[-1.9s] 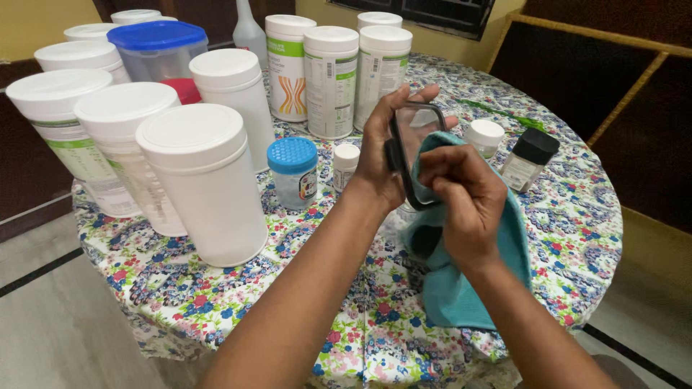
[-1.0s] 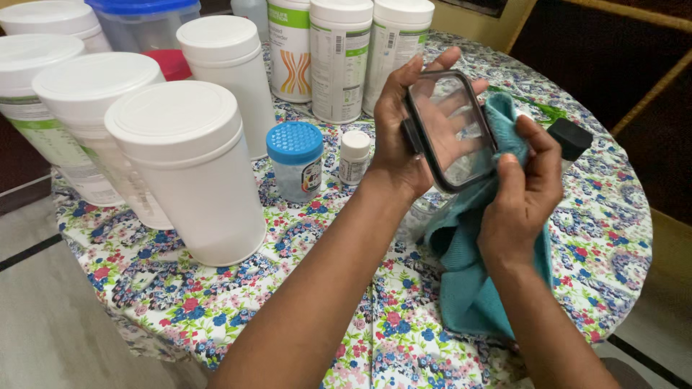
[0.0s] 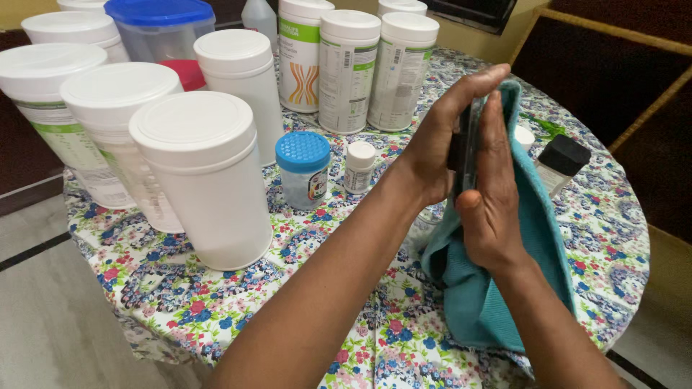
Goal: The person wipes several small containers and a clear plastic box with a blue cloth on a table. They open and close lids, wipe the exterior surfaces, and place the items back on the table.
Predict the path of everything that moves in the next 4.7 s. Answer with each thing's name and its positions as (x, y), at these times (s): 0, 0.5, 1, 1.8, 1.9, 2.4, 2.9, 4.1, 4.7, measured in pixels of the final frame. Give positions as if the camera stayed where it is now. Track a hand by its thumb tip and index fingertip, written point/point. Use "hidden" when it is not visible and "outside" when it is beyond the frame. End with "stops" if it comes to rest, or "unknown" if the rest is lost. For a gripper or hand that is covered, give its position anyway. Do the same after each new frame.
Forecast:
clear lid with dark rim and clips: (468, 146) (527, 106) (416, 104) (385, 130) (382, 131) (363, 137) stops
clear plastic box: (435, 207) (435, 207) (435, 207) (435, 207) (435, 207) (462, 193) (450, 212) (462, 217) (482, 191)
blue cloth: (500, 265) (505, 265) (503, 269) (502, 273) (501, 273) (501, 262) (520, 268) (507, 274) (482, 255)
left hand: (476, 88)/(495, 94) (508, 80)/(490, 73) (389, 103)/(394, 100) (368, 146)/(376, 127) (389, 145)/(391, 124) (465, 197)/(455, 191) (435, 173)/(443, 187) (456, 159)/(476, 157) (458, 123)/(448, 149)
right hand: (465, 197)/(488, 102) (535, 127)/(532, 138) (515, 143)/(523, 141) (500, 168)/(508, 148) (502, 168)/(510, 148) (538, 158)/(556, 130) (473, 153)/(464, 138) (508, 156)/(473, 166) (537, 158)/(492, 156)

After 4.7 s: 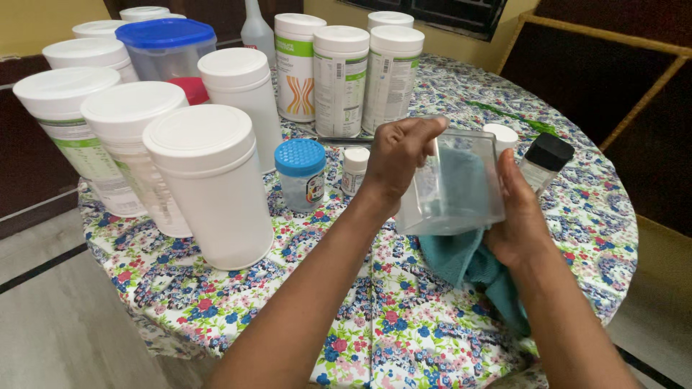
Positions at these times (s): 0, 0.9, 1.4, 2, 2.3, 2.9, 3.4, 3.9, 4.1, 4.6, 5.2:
clear plastic box: (451, 182) (456, 148) (434, 146) (416, 160) (434, 165) (433, 220) (457, 198) (469, 179) (472, 159) (476, 155) (475, 179)
blue cloth: (470, 249) (455, 238) (486, 215) (505, 222) (458, 238) (460, 276) (505, 271) (515, 277) (501, 267) (512, 283) (514, 271)
left hand: (439, 127)/(432, 151) (395, 102)/(403, 141) (374, 125)/(391, 145) (394, 131)/(405, 159) (393, 133)/(404, 160) (459, 136)/(447, 157) (487, 144)/(435, 176) (486, 163)/(448, 118) (507, 159)/(426, 105) (417, 132)/(458, 139) (482, 186)/(448, 106)
right hand: (513, 156)/(475, 156) (511, 163)/(480, 149) (552, 158)/(566, 134) (413, 205)/(442, 140) (458, 163)/(478, 116) (464, 170)/(471, 134) (508, 155)/(475, 158) (536, 159)/(509, 156) (548, 151)/(512, 159) (548, 172)/(499, 171) (563, 157)/(515, 162)

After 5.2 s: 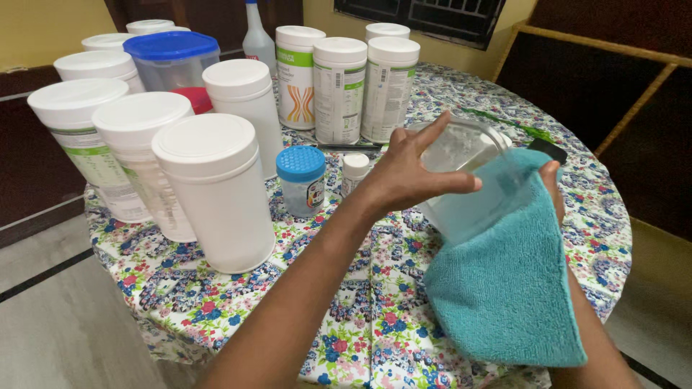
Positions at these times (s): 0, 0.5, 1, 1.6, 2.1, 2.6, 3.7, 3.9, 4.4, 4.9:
clear lid with dark rim and clips: (350, 148) (350, 148) (350, 148) (350, 148) (350, 148) (350, 148) (350, 148) (350, 148) (340, 145) (333, 143)
clear plastic box: (467, 182) (448, 190) (463, 167) (465, 175) (489, 162) (484, 175) (467, 172) (457, 169) (427, 189) (418, 201)
blue cloth: (506, 270) (471, 284) (454, 286) (452, 284) (448, 275) (448, 279) (441, 283) (436, 282) (473, 260) (493, 239)
left hand: (473, 188)/(440, 112) (476, 165)/(444, 123) (441, 125)/(445, 127) (475, 159)/(438, 149) (463, 158)/(448, 155) (472, 166)/(446, 135) (487, 192)/(445, 132) (480, 177)/(438, 136) (376, 129)/(373, 126) (372, 150)/(376, 140)
right hand: (549, 160)/(505, 165) (483, 180)/(469, 168) (421, 238)/(429, 181) (414, 229)/(425, 181) (422, 216)/(434, 180) (430, 208)/(437, 185) (425, 216)/(427, 207) (422, 227)/(428, 206) (449, 221)/(434, 204) (488, 171)/(504, 161)

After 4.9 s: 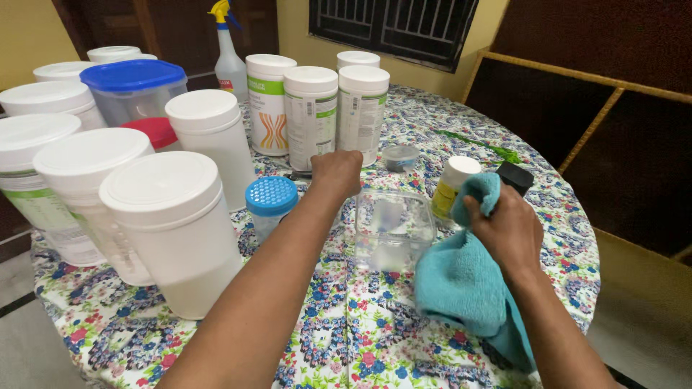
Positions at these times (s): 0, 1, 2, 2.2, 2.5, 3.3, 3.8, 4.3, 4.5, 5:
clear lid with dark rim and clips: (308, 175) (419, 148) (424, 211) (419, 222) (408, 224) (401, 222) stops
clear plastic box: (393, 229) (393, 229) (393, 229) (393, 229) (393, 229) (394, 264) stops
blue cloth: (470, 276) (462, 312) stops
left hand: (349, 179)/(353, 169) (381, 117)/(377, 105) (352, 206)/(371, 196) (365, 183)/(368, 181) (375, 196)/(367, 201) (366, 199)/(361, 198) (363, 203)/(364, 196) (364, 202)/(367, 192) (368, 195)/(369, 195) (366, 195)/(374, 196)
right hand: (463, 202)/(477, 192) (444, 176)/(441, 164) (458, 192)/(443, 184) (447, 196)/(433, 188) (429, 187)/(418, 182) (434, 207)/(428, 213) (433, 208)/(431, 208) (431, 209)/(424, 204) (427, 210)/(414, 196) (427, 207)/(414, 191)

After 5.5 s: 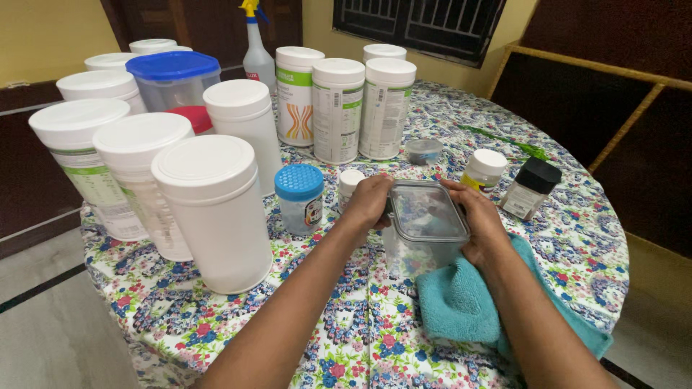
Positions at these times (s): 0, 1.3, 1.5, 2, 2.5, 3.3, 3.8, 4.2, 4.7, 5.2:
clear lid with dark rim and clips: (427, 212) (426, 218) (426, 220) (424, 218) (424, 217) (510, 175) (622, 203) (610, 202) (595, 190) (596, 188)
clear plastic box: (423, 242) (422, 246) (422, 248) (421, 246) (423, 243) (499, 201) (609, 225) (598, 223) (585, 211) (587, 207)
left hand: (391, 179)/(398, 192) (385, 194)/(388, 183) (377, 194)/(388, 185) (374, 187)/(374, 179) (400, 198)/(379, 174) (493, 154)/(463, 135) (596, 209)/(574, 186) (582, 208)/(561, 194) (573, 196)/(552, 191) (569, 200)/(546, 192)
right hand: (453, 196)/(439, 182) (450, 197)/(433, 200) (455, 195)/(432, 197) (455, 196)/(432, 197) (456, 196)/(431, 200) (541, 182)/(524, 168) (653, 214)/(653, 204) (637, 213)/(634, 207) (619, 198)/(619, 194) (639, 188)/(631, 195)

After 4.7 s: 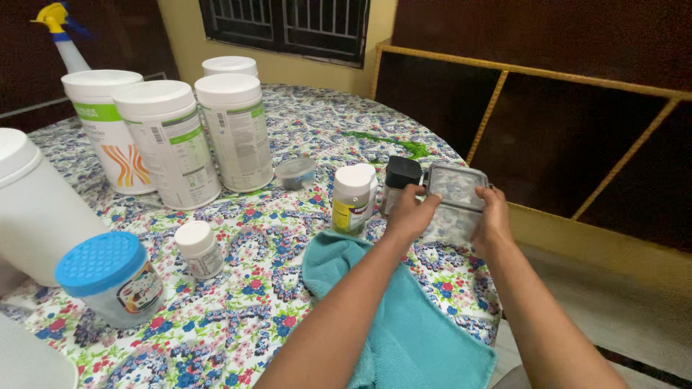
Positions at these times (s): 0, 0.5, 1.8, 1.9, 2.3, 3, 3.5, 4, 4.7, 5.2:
clear lid with dark rim and clips: (457, 187) (456, 186) (431, 212) stops
clear plastic box: (453, 209) (453, 206) (427, 233) stops
blue cloth: (398, 324) (398, 324) (396, 298) (397, 297) (348, 290) (332, 300) (337, 302) (343, 297) (335, 306) (339, 298)
small white pill bottle: (200, 250) (200, 250) (201, 235) (198, 238) (227, 246) hidden hidden (252, 269) (239, 249) (262, 269)
left hand: (440, 197)/(424, 192) (435, 203)/(418, 195) (205, 262)/(209, 232) (202, 264)/(210, 234) (218, 235)/(184, 223) (232, 239)/(242, 240) (248, 248)/(260, 246) (231, 241)/(265, 249) (206, 233)/(242, 239) (245, 251)/(269, 263)
right hand: (479, 189)/(481, 183) (491, 178)/(490, 182) (291, 302)/(309, 279) (299, 297)/(311, 280) (269, 217)/(283, 222) (226, 295)/(232, 246) (247, 271)/(256, 233) (277, 264)/(266, 252) (229, 299)/(230, 255) (270, 271)/(274, 243)

